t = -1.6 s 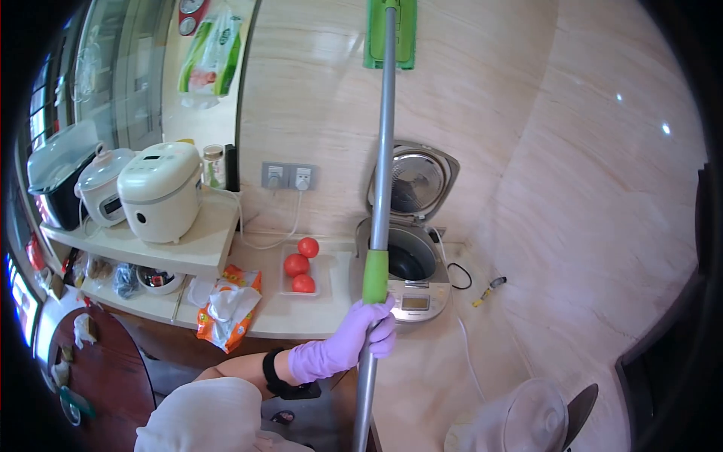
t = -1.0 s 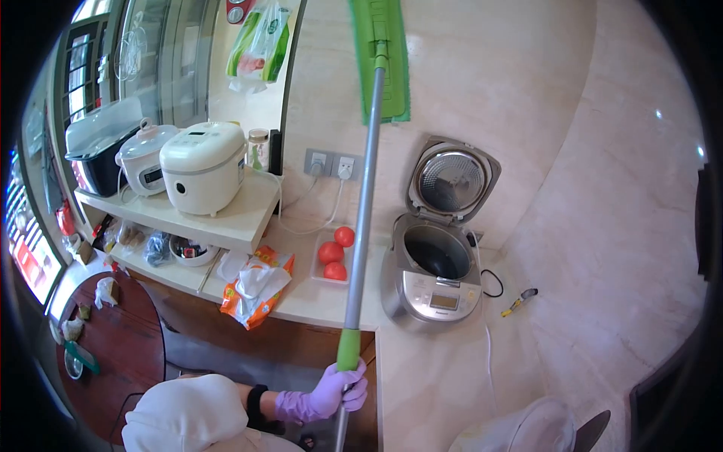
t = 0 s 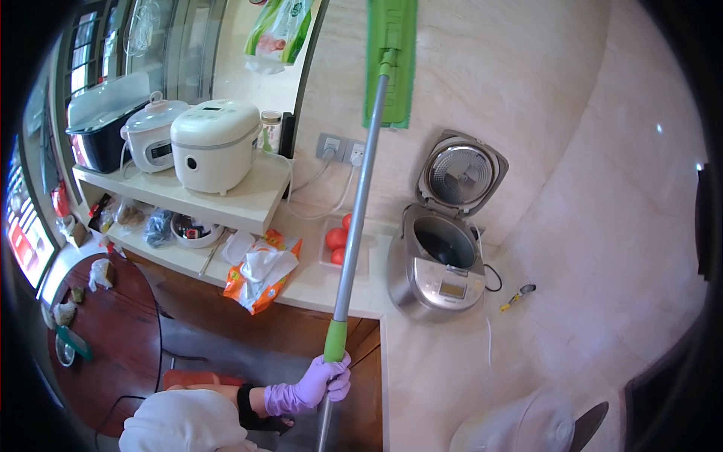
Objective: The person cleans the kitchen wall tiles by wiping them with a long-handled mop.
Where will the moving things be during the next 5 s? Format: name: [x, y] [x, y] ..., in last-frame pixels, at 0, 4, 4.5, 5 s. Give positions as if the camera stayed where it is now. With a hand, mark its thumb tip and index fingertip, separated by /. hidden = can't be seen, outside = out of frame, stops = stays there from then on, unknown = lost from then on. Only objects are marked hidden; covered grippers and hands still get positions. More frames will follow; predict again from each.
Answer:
green flat mop with long silver handle: [336, 340] hidden hidden [505, 278]

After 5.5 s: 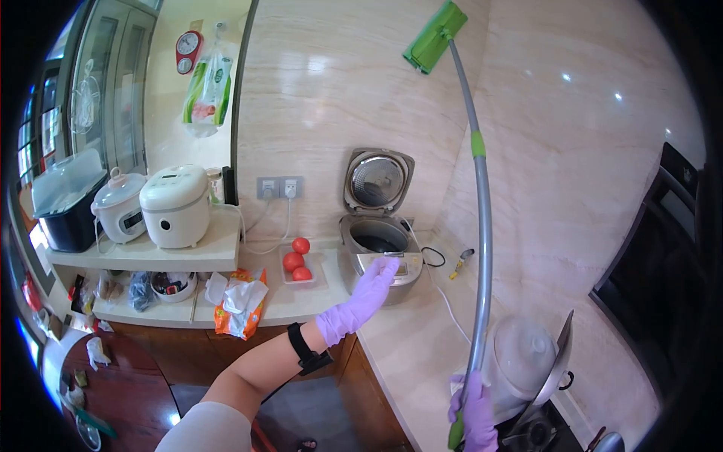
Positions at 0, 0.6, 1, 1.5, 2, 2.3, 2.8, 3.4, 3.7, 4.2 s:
green flat mop with long silver handle: [478, 145] [468, 183] [456, 257] [448, 293] [433, 315] [435, 315] [447, 246] [337, 165] [381, 161] [464, 183]
left hand: [396, 258]/[395, 259] [469, 226]/[448, 226] [464, 264]/[458, 275] [452, 298]/[452, 308] [438, 320]/[438, 330] [439, 321]/[440, 331] [454, 255]/[454, 269] [347, 175]/[354, 191] [389, 169]/[393, 186] [467, 187]/[465, 202]
right hand: [475, 370]/[452, 385] [445, 395]/[439, 408] [422, 438]/[430, 444] [411, 449]/outside outside outside [424, 439]/[429, 449] [386, 406]/[396, 410] [404, 400]/[407, 403] [419, 385]/[410, 396]

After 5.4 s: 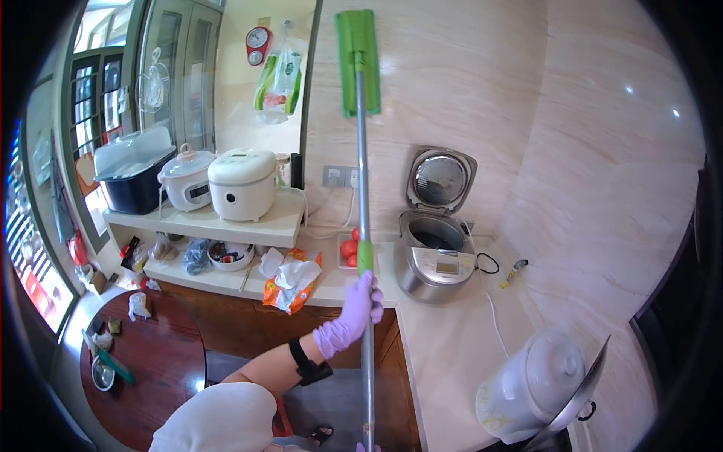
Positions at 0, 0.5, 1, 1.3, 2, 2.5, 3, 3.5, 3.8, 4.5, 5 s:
green flat mop with long silver handle: [365, 258] [400, 230] [433, 203] [456, 79] outside outside outside outside [491, 2] outside [522, 32]

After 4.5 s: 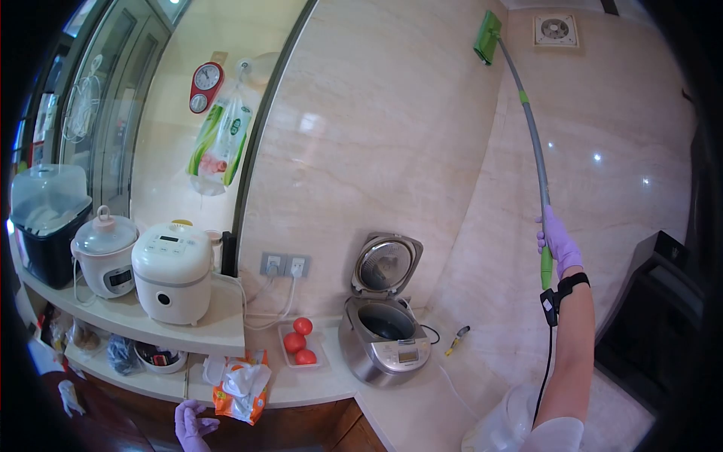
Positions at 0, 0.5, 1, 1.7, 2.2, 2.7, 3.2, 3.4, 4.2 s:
green flat mop with long silver handle: [524, 98] [518, 136] [497, 172] [432, 129] [340, 194] [390, 234] [426, 264] [454, 252] [481, 288]
left hand: [185, 408]/[188, 399] [260, 395]/[267, 391] [457, 272]/[434, 263] [424, 219]/[421, 239] [346, 316]/[350, 335] unknown
right hand: [547, 202]/[538, 218] [519, 248]/[511, 263] [445, 348]/[442, 355] [371, 396]/[377, 392] [338, 450]/outside unknown

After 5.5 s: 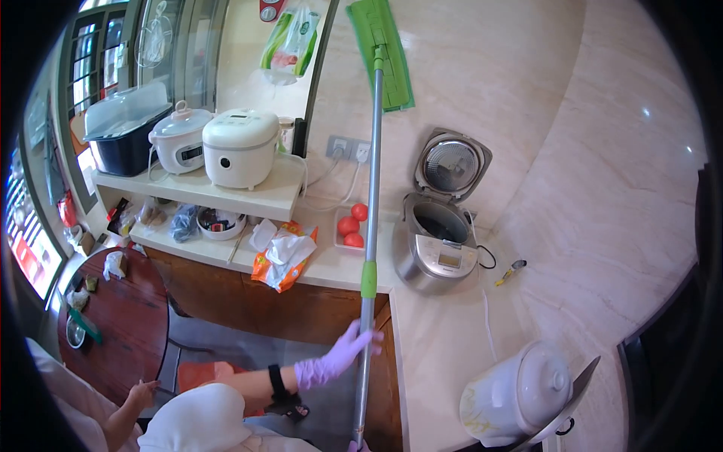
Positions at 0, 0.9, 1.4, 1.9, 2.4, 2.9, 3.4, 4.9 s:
green flat mop with long silver handle: [368, 280] [369, 314] [393, 278] [458, 221] [491, 240] [473, 291] [463, 305] [505, 199]
left hand: [371, 326]/[375, 322] [375, 289]/[378, 297] [402, 251]/[401, 256] [471, 193]/[465, 199] [506, 215]/[495, 220] [487, 273]/[478, 277] [476, 287]/[470, 293] [518, 172]/[514, 184]
right hand: [350, 442]/[353, 439] outside [358, 441]/[364, 440] [384, 398]/[380, 405] [391, 390]/[381, 401] [378, 416]/[366, 423] [381, 442]/[376, 446] [420, 387]/[416, 393]

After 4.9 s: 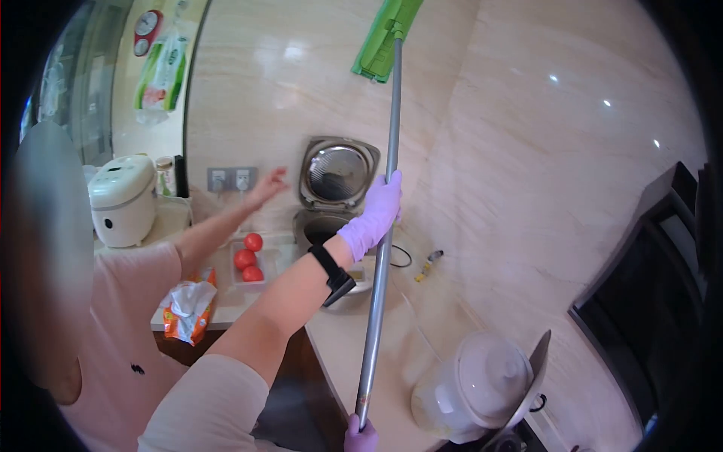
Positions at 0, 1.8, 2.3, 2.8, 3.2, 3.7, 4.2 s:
green flat mop with long silver handle: [389, 203] hidden hidden [582, 250] [513, 206] [536, 300] [540, 386]

